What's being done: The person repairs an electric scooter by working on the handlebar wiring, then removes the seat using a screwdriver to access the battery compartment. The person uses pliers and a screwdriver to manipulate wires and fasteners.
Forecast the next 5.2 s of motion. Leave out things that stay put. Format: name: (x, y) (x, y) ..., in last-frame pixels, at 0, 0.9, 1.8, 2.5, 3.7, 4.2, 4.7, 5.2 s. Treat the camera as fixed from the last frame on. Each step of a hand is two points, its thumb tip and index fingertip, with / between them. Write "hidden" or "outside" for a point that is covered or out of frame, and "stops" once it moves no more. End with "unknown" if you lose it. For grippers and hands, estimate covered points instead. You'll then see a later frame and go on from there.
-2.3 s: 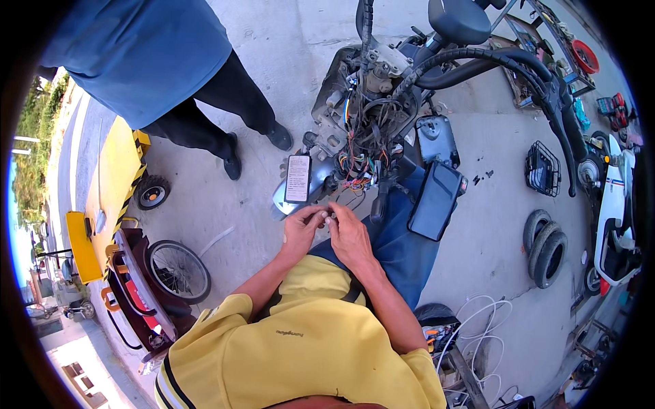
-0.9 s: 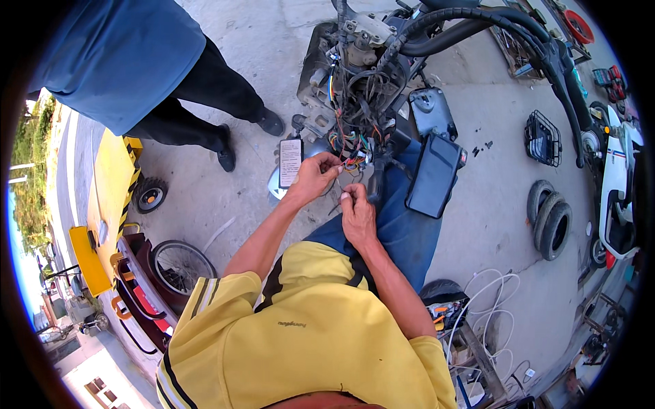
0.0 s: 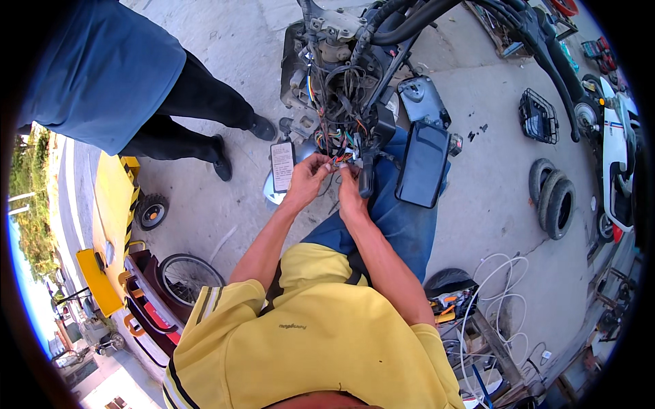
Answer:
left hand: (329, 165)/(330, 163) (331, 178)/(329, 175) (335, 175)/(333, 173) (344, 193)/(343, 193) (323, 198)/(327, 196) (276, 179)/(279, 169) (279, 176)/(283, 169) (333, 214)/(336, 214)

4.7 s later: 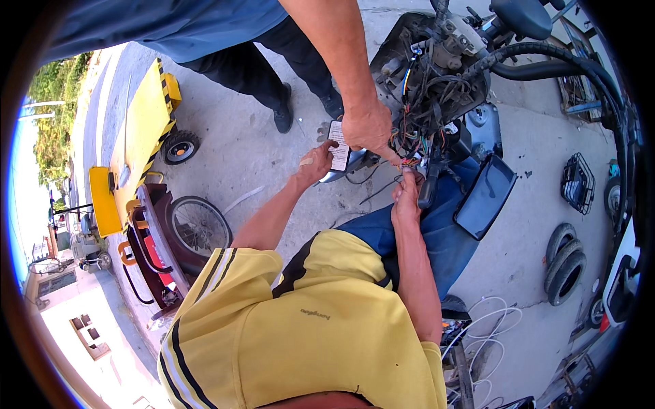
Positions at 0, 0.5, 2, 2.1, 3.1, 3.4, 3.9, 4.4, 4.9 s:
thin scooter harness wires: (398, 176) (396, 178) (394, 169) (393, 169) (397, 169) (399, 169) (400, 171) (383, 177) (379, 180)
left hand: (329, 153)/(334, 147) (376, 209)/(377, 210) (347, 176)/(349, 168) (340, 175)/(342, 166) (325, 156)/(328, 141) (326, 154)/(328, 140) (343, 163)/(345, 151) (373, 183)/(374, 172) (355, 154)/(350, 159)
right hand: (406, 168)/(405, 171) (406, 169)/(405, 172) (404, 165)/(404, 173) (404, 165)/(404, 173) (406, 167)/(406, 172) (406, 167)/(406, 172) (399, 176)/(399, 176) (376, 187)/(376, 181) (379, 187)/(382, 183)

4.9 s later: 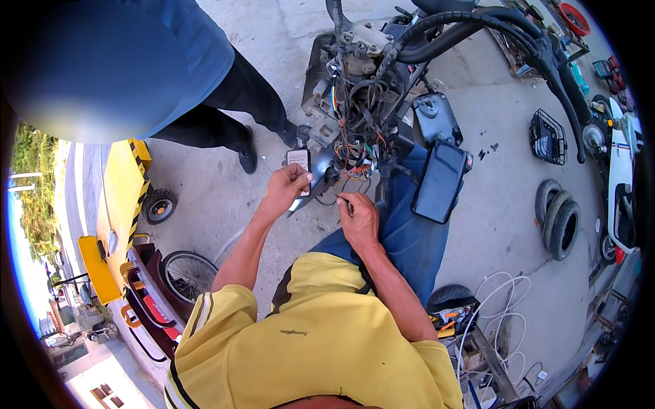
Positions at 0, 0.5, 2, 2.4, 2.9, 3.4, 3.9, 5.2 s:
thin scooter harness wires: (339, 194) (347, 182) (347, 178) (347, 179) (346, 179) (348, 182) (340, 185) (322, 174)
left hand: (311, 177)/(308, 183) (343, 172)/(341, 171) (337, 171)/(346, 168) (338, 178)/(346, 171) (339, 179)/(336, 174) (345, 184)/(345, 183) (330, 182)/(332, 180) (315, 180)/(322, 174)
right hand: (340, 201)/(342, 197) (349, 199)/(350, 194) (354, 183)/(355, 178) (349, 184)/(352, 181) (355, 182)/(357, 180) (352, 184)/(357, 182) (346, 191)/(350, 188) (466, 277)/(471, 272)

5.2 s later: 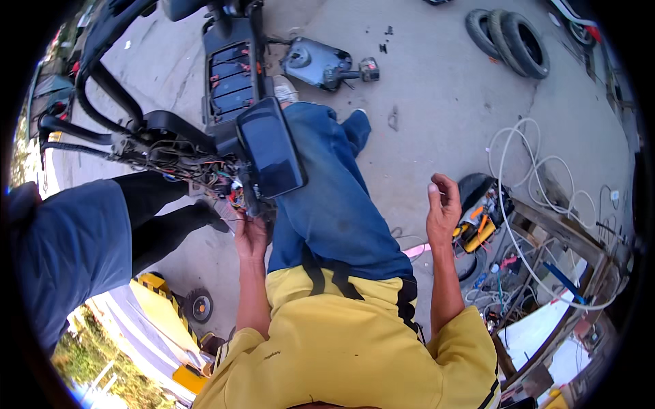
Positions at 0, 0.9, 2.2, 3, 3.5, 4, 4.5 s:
orange-handled wire stripper pliers: (476, 218) (476, 218) (481, 216) (452, 198) (237, 256) (241, 240) (242, 235)
black scooter display panel: (271, 146) (274, 187) (285, 177) stops
thin scooter harness wires: (238, 208) (243, 204) hidden (251, 204) (256, 205) (261, 196) (260, 196)
left hand: (237, 216)/(239, 208) (246, 210)/(248, 202) (211, 237)/(220, 226) (252, 209)/(250, 210) (257, 202)/(255, 200) (261, 203)/(259, 197) (263, 203)/(263, 197)
right hand: (428, 186)/(431, 177) (292, 202)/(297, 162) (475, 219)/(478, 220) (453, 196)/(452, 147) (271, 242)/(271, 219) (276, 223)/(275, 206) (278, 220)/(274, 202)

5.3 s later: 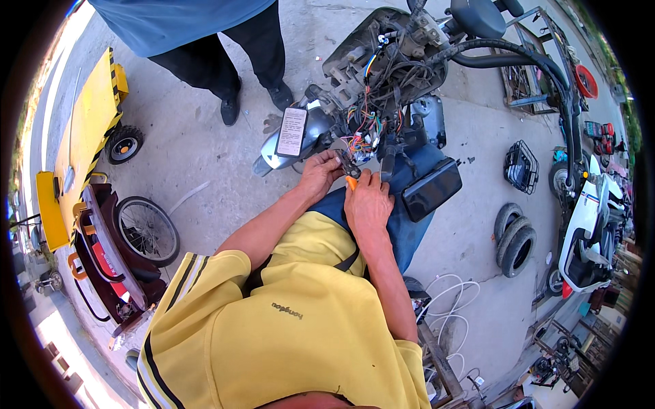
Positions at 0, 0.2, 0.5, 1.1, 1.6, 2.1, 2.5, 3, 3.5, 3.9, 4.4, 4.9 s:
orange-handled wire stripper pliers: (351, 172) (351, 172) (352, 172) (356, 172) (357, 171) (358, 171) (357, 171) (356, 172) (342, 219) stops
right hand: (350, 186)/(366, 176) (350, 185)/(366, 175) (352, 186)/(367, 176) (363, 182)/(370, 180) (358, 182)/(368, 178) (355, 180)/(366, 177) (353, 179)/(363, 179) (351, 181)/(364, 168) (334, 224)/(352, 202) (369, 155)/(389, 151) (344, 162)/(348, 155) (351, 158)/(353, 157)

